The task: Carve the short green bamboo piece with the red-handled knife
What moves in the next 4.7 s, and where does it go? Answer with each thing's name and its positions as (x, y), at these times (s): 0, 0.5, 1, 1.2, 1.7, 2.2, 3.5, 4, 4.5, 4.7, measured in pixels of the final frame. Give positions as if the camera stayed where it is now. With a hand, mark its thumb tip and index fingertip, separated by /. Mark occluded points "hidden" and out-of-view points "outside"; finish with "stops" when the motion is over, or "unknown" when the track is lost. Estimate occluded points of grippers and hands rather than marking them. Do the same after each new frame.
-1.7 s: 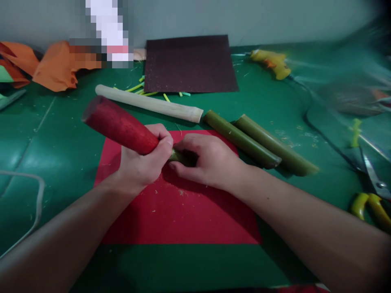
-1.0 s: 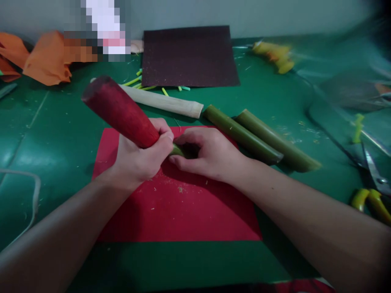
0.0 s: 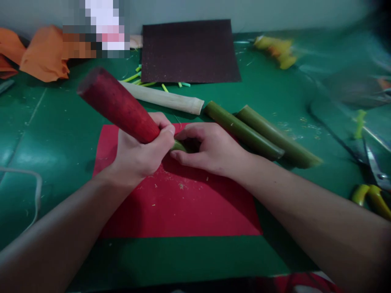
red-handled knife: (123, 110) (123, 107) (121, 114) (124, 109) (120, 108) (120, 109) (121, 105) (130, 105) (119, 106) (129, 103)
left hand: (172, 129)/(169, 145) (172, 127)/(169, 143) (171, 128)/(169, 143) (172, 131)/(169, 145) (171, 127)/(168, 142) (172, 123)/(170, 140) (171, 124)/(166, 143) (175, 132)/(171, 147) (174, 120)/(169, 138) (175, 127)/(168, 143)

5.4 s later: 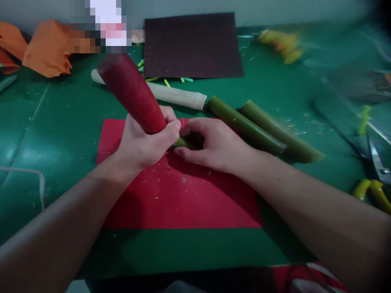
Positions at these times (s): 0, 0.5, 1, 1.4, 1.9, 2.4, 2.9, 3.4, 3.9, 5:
red-handled knife: (136, 98) (124, 101) (137, 99) (135, 97) (123, 103) (134, 97) (135, 97) (126, 93) (125, 90) (135, 111)
left hand: (178, 123)/(172, 140) (176, 113)/(173, 132) (177, 120)/(172, 135) (178, 123)/(171, 139) (178, 110)/(172, 128) (182, 120)/(173, 138) (182, 120)/(171, 140) (190, 96)/(171, 118) (176, 104)/(173, 127) (178, 128)/(175, 143)
right hand: (176, 150)/(180, 142) (177, 148)/(182, 141) (176, 148)/(181, 140) (175, 149)/(180, 141) (176, 150)/(181, 142) (176, 148)/(180, 140) (176, 150)/(180, 141) (177, 149)/(181, 139) (177, 150)/(180, 139) (176, 159)/(181, 149)

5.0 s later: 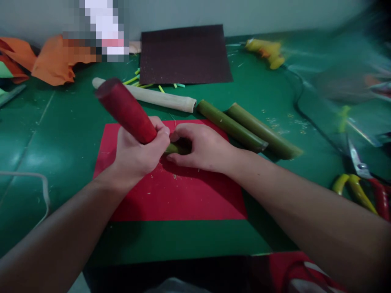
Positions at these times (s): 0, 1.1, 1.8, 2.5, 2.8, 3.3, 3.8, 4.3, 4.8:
red-handled knife: (129, 114) (131, 107) (125, 106) (136, 105) (136, 106) (136, 107) (132, 102) (127, 101) (127, 100)
left hand: (168, 129)/(165, 142) (170, 128)/(166, 139) (168, 121)/(166, 135) (172, 131)/(166, 144) (172, 131)/(166, 144) (173, 132)/(167, 145) (170, 126)/(165, 139) (168, 120)/(164, 135) (168, 119)/(163, 132)

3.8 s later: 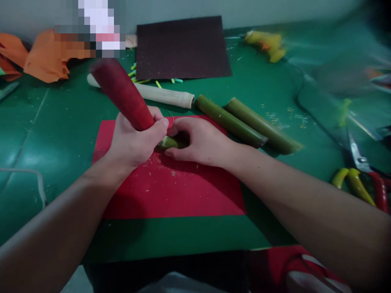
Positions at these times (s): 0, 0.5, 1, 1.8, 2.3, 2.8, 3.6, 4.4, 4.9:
red-handled knife: (126, 98) (121, 97) (121, 95) (127, 96) (120, 95) (124, 97) (119, 96) (124, 97) (129, 99)
left hand: (167, 122)/(162, 136) (165, 116)/(161, 132) (165, 115)/(160, 129) (167, 118)/(161, 135) (166, 117)/(160, 131) (166, 114)/(162, 129) (167, 117)/(160, 130) (169, 119)/(163, 133) (168, 122)/(163, 134)

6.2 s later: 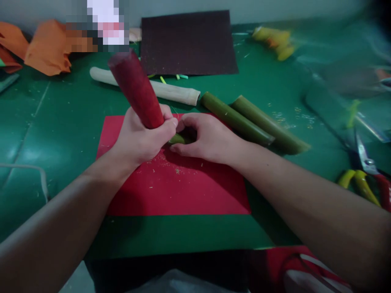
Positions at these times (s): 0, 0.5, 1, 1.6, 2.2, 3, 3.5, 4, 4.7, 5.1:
red-handled knife: (139, 94) (136, 93) (130, 91) (118, 92) (139, 89) (132, 88) (138, 85) (135, 86) (113, 95) (125, 94)
left hand: (174, 124)/(169, 136) (173, 122)/(167, 135) (174, 117)/(165, 132) (170, 104)/(164, 118) (174, 113)/(168, 123) (174, 110)/(168, 119) (175, 117)/(169, 130) (175, 114)/(167, 128) (170, 107)/(164, 126) (173, 111)/(167, 129)

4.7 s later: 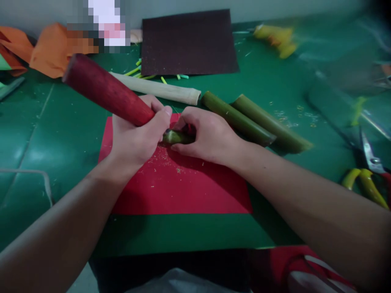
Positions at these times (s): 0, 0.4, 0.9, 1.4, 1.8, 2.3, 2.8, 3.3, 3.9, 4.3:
red-handled knife: (115, 95) (126, 94) (142, 103) (132, 93) (126, 93) (123, 95) (109, 106) (116, 112) (115, 122) (106, 111)
left hand: (171, 107)/(165, 126) (174, 111)/(168, 129) (174, 122)/(169, 133) (172, 114)/(166, 129) (170, 113)/(166, 126) (171, 114)/(167, 127) (168, 111)/(164, 131) (172, 112)/(165, 134) (165, 110)/(164, 126) (168, 105)/(160, 129)
right hand: (173, 145)/(179, 133) (173, 147)/(179, 132) (171, 146)/(178, 133) (172, 145)/(178, 131) (173, 145)/(178, 131) (172, 145)/(177, 131) (175, 121)/(177, 123) (182, 115)/(186, 118) (174, 149)/(176, 140) (181, 146)/(179, 137)

